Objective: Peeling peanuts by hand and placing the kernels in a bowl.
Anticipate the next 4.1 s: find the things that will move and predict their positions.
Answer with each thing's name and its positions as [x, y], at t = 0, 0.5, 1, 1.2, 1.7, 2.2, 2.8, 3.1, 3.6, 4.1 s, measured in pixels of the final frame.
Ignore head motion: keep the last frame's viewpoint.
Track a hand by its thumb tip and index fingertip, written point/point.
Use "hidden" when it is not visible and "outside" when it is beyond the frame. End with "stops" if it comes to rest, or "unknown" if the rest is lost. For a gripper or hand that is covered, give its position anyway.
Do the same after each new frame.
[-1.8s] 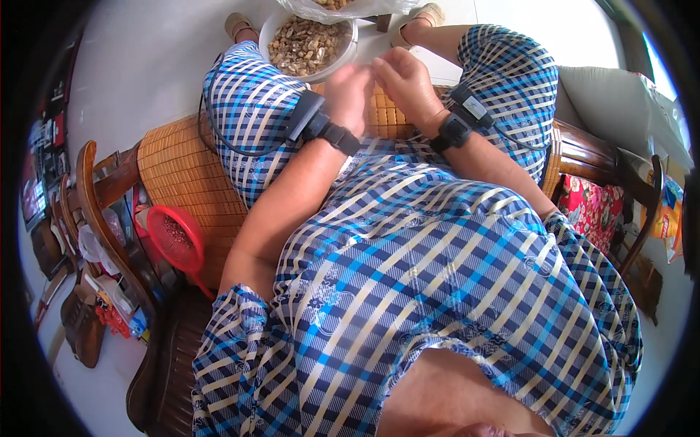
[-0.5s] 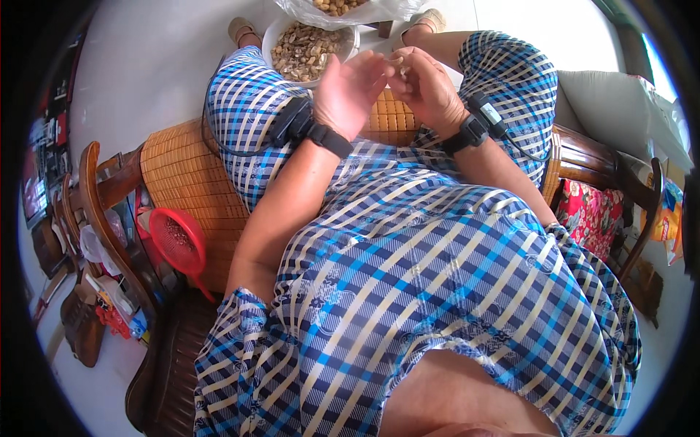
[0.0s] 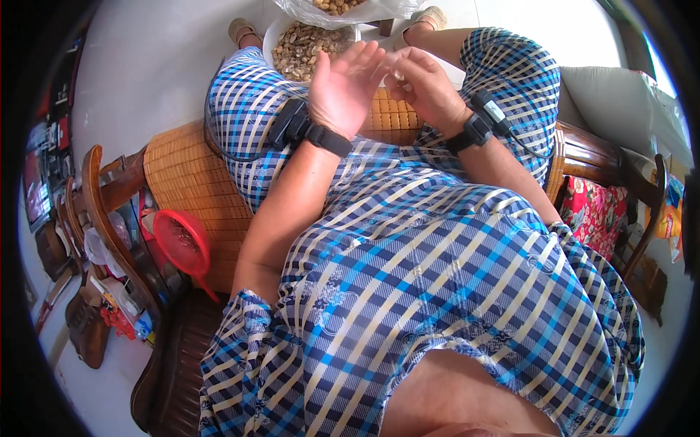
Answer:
peanut pod: [399, 76] hidden hidden hidden hidden hidden [416, 63] [412, 68] hidden hidden
left hand: [315, 50]/[365, 44] [318, 44]/[371, 36] [320, 44]/[370, 36] [318, 45]/[368, 37] [324, 44]/[378, 39] [327, 43]/[382, 42] [318, 43]/[370, 38] [313, 43]/[365, 36] [344, 43]/[389, 50] [348, 42]/[393, 47]
right hand: [397, 55]/[391, 58] [373, 77]/[374, 69] [372, 82]/[368, 73] [378, 70]/[378, 63] [379, 72]/[377, 60] [404, 46]/[399, 49] [411, 46]/[405, 47] [404, 49]/[401, 52] [385, 77]/[381, 65] [398, 51]/[392, 55]

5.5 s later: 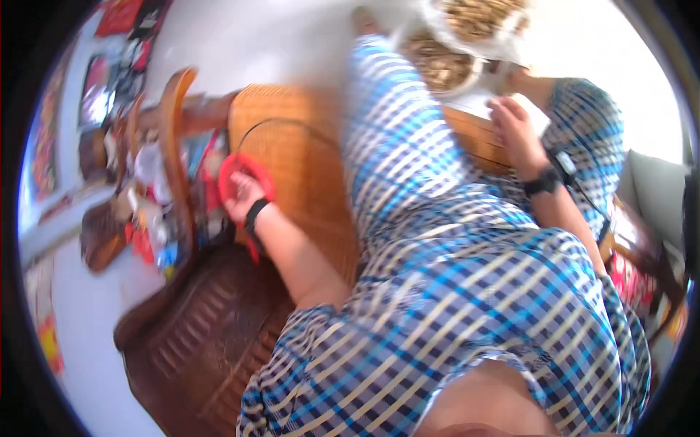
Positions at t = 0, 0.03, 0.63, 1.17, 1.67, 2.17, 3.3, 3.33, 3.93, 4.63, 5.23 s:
left hand: [222, 202]/[218, 184] [222, 200]/[217, 182] [271, 144]/[270, 131] [259, 147]/[257, 136] [334, 77]/[332, 62] [391, 66]/[391, 51] outside outside outside outside [440, 71]/[448, 67]
right hand: [491, 103]/[486, 107] [492, 102]/[486, 104] [516, 81]/[513, 89] [512, 72]/[504, 79] [489, 72]/[473, 81] [520, 54]/[507, 53] outside outside outside outside [457, 78]/[451, 68]

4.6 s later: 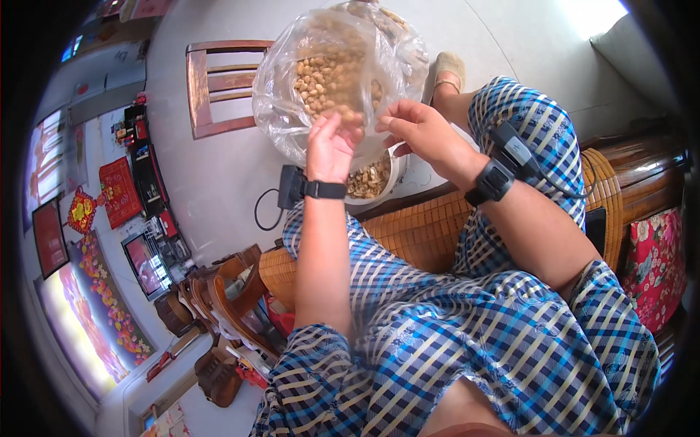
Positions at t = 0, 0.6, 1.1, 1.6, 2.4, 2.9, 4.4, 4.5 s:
peanut pod: hidden [352, 274] [364, 276] [376, 278] [387, 274] hidden [385, 271] [384, 271]
left hand: [336, 114]/[340, 109] [342, 274]/[347, 267] [356, 281]/[366, 274] [367, 280]/[375, 278] [375, 277]/[385, 274] [369, 273]/[384, 274] [380, 276]/[385, 267] [379, 273]/[384, 263]
right hand: [384, 121]/[381, 122] [352, 281]/[348, 269] [369, 283]/[367, 273] [378, 283]/[377, 275] [394, 276]/[388, 267] [372, 264]/[365, 252] [387, 274]/[384, 264] [386, 272]/[382, 263]

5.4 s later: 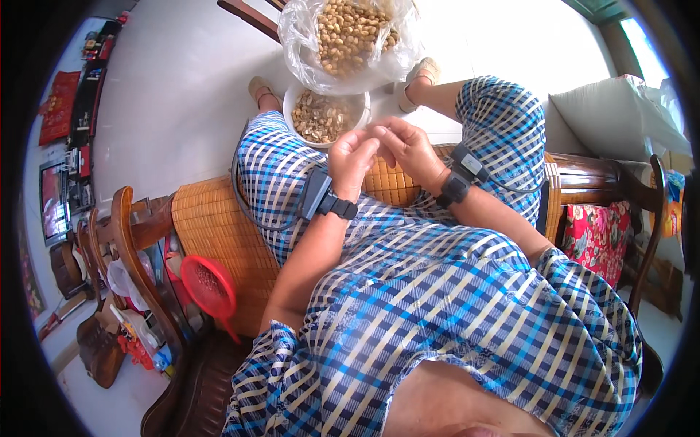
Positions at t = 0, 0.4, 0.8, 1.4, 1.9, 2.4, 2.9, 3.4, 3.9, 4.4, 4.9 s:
peanut pod: hidden hidden hidden hidden hidden hidden hidden hidden [354, 83] [388, 136] [388, 137]
left hand: [373, 140]/[377, 135] [367, 145]/[369, 141] [365, 142]/[370, 136] [356, 144]/[367, 137] [354, 137]/[361, 133] [337, 142]/[338, 123] [336, 129]/[342, 122] [344, 119]/[355, 116] [346, 118]/[350, 117] [376, 131]/[385, 135] [376, 139]/[380, 140]
right hand: [378, 131]/[371, 131] [365, 138]/[370, 138] [378, 125]/[376, 130] [371, 137]/[372, 136] [366, 135]/[369, 136] [345, 103]/[343, 103] [361, 66]/[361, 60] [371, 71]/[360, 59] [357, 84]/[364, 81] [392, 142]/[392, 129] [393, 144]/[398, 135]

